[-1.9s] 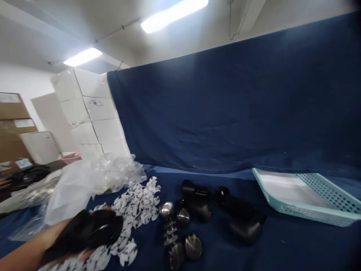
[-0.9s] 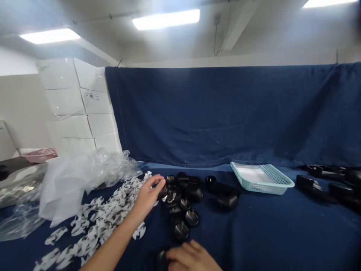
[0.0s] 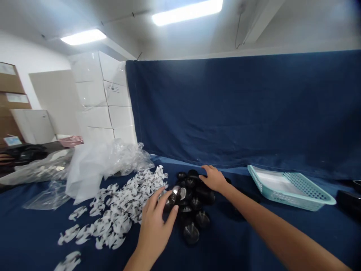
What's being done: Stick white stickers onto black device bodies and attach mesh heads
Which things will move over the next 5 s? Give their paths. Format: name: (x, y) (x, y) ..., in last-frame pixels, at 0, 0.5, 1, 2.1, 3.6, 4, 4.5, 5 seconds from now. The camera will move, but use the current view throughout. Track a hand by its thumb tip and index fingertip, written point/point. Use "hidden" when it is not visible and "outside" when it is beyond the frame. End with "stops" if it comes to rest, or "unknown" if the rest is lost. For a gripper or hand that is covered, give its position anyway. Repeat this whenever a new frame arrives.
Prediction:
black device body: (199, 178) (197, 170) (249, 250) (256, 253) (256, 258) stops
white round sticker piece: hidden hidden hidden (237, 219) (248, 227) (247, 227) (248, 224) (249, 224)
round black-rimmed mesh head: (168, 205) (158, 206) stops
left hand: (172, 205)/(170, 192) (139, 200)/(142, 202) (162, 191)/(158, 192) (236, 211)/(228, 209) (242, 232)/(249, 226) (243, 237)/(248, 225) (242, 237)/(241, 217) (240, 238)/(242, 218)
right hand: (199, 176)/(200, 170) (195, 174)/(197, 169) (261, 268)/(254, 257) (271, 255)/(264, 237) (255, 224)/(254, 230) (254, 226)/(246, 223) (254, 219)/(251, 223) (253, 219)/(255, 228)

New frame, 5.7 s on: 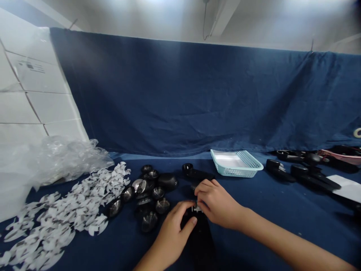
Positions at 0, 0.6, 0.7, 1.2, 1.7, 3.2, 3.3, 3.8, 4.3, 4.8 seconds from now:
white round sticker piece: (197, 209) (199, 208) (199, 208) (201, 213) (204, 216) stops
left hand: (194, 218)/(197, 206) (194, 219)/(198, 205) (194, 218)/(198, 205) (197, 226)/(201, 210) (198, 230)/(203, 213) (196, 232)/(204, 211) (195, 231)/(201, 208) (196, 231)/(203, 215) stops
right hand: (200, 202)/(201, 206) (203, 203)/(202, 208) (206, 205)/(202, 208) (212, 215)/(203, 213) (213, 229)/(205, 215) (211, 233)/(207, 222) (211, 234)/(208, 223) (210, 232)/(202, 219) (211, 230)/(201, 219) (213, 232)/(201, 216)

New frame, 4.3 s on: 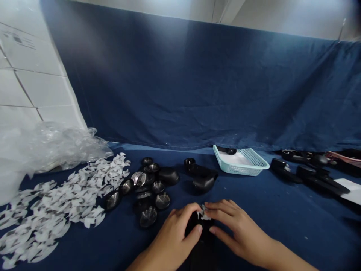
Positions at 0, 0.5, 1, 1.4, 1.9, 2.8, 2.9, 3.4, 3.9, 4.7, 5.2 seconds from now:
black device body: (204, 241) (205, 242) (204, 243) (206, 242) (208, 236) (208, 233) (208, 233) (209, 233) (208, 235) stops
white round sticker piece: (204, 214) (205, 215) (204, 216) (207, 216) (205, 214) (206, 214) (206, 214) (206, 215) (206, 217) (211, 226) (212, 234)
left hand: (197, 228)/(203, 210) (198, 230)/(205, 210) (197, 229)/(206, 209) (197, 231)/(206, 208) (197, 233)/(208, 216) (198, 231)/(207, 216) (197, 232)/(207, 217) (198, 232)/(209, 214) (197, 234)/(207, 213) (202, 246)/(208, 210) (209, 247)/(209, 214)
right hand: (214, 230)/(203, 218) (216, 231)/(204, 214) (216, 233)/(204, 216) (218, 233)/(212, 211) (216, 230)/(210, 215) (218, 227)/(209, 215) (218, 228)/(208, 216) (218, 229)/(210, 219) (217, 230)/(210, 222) (219, 237)/(213, 216) unknown

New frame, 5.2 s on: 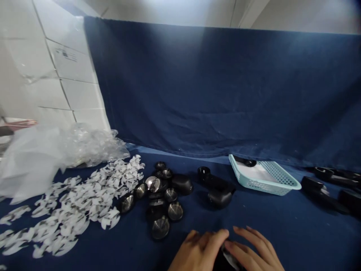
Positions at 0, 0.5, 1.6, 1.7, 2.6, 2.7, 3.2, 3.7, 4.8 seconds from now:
black device body: (226, 263) (224, 253) (216, 253) (217, 254) (220, 255) (221, 259) (225, 252) (234, 250) (227, 252)
white round sticker piece: (231, 260) (230, 241) (214, 226) (215, 228) hidden hidden hidden hidden (217, 229)
round black-rimmed mesh head: (140, 190) (140, 190) hidden hidden (218, 226) (221, 227) (218, 220) (220, 240) (198, 248)
left hand: outside/(227, 234) (225, 267)/(226, 238) (205, 242)/(208, 211) (206, 243)/(209, 212) (211, 248)/(209, 211) (213, 246)/(217, 218) (211, 239)/(217, 217) (219, 259)/(218, 222) (213, 253)/(220, 224)

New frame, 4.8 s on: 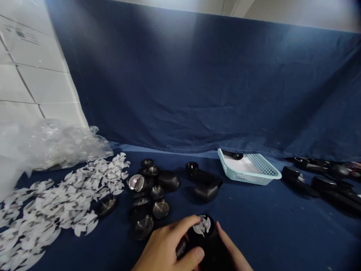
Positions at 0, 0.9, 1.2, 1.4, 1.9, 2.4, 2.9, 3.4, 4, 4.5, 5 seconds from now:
black device body: (211, 248) (210, 253) (209, 252) (209, 251) (209, 253) (209, 252) (208, 252) (210, 253) (211, 254) stops
round black-rimmed mesh head: (182, 247) (179, 261) (181, 259) (182, 259) (180, 258) (177, 257) (177, 254) (179, 257) (179, 260) outside outside
left hand: (197, 251)/(204, 221) outside/(207, 232) unknown
right hand: (216, 220)/(187, 242) (213, 225)/(185, 248) (212, 221)/(187, 247) (212, 222)/(191, 257) (209, 222)/(185, 253) (212, 219)/(187, 257) (210, 221)/(187, 262) (211, 220)/(191, 261) (212, 218)/(194, 259) (207, 241)/(193, 240) (205, 243)/(192, 243)

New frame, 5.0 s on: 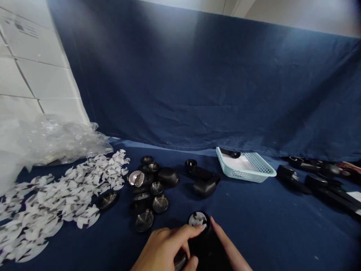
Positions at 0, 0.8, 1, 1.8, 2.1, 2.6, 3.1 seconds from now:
round black-rimmed mesh head: (180, 260) (175, 247) (178, 248) (177, 250) (169, 226) (176, 240) (174, 241)
left hand: (186, 259)/(204, 226) (183, 244)/(197, 225) (185, 245)/(197, 227) (183, 244)/(196, 221) (178, 220)/(182, 207) (180, 237)/(199, 215) (181, 236)/(198, 220)
right hand: (202, 234)/(189, 235) (210, 216)/(193, 264) (211, 216)/(190, 259) (211, 215)/(192, 270) (211, 213)/(187, 260) (209, 215)/(185, 249) (209, 217)/(186, 255)

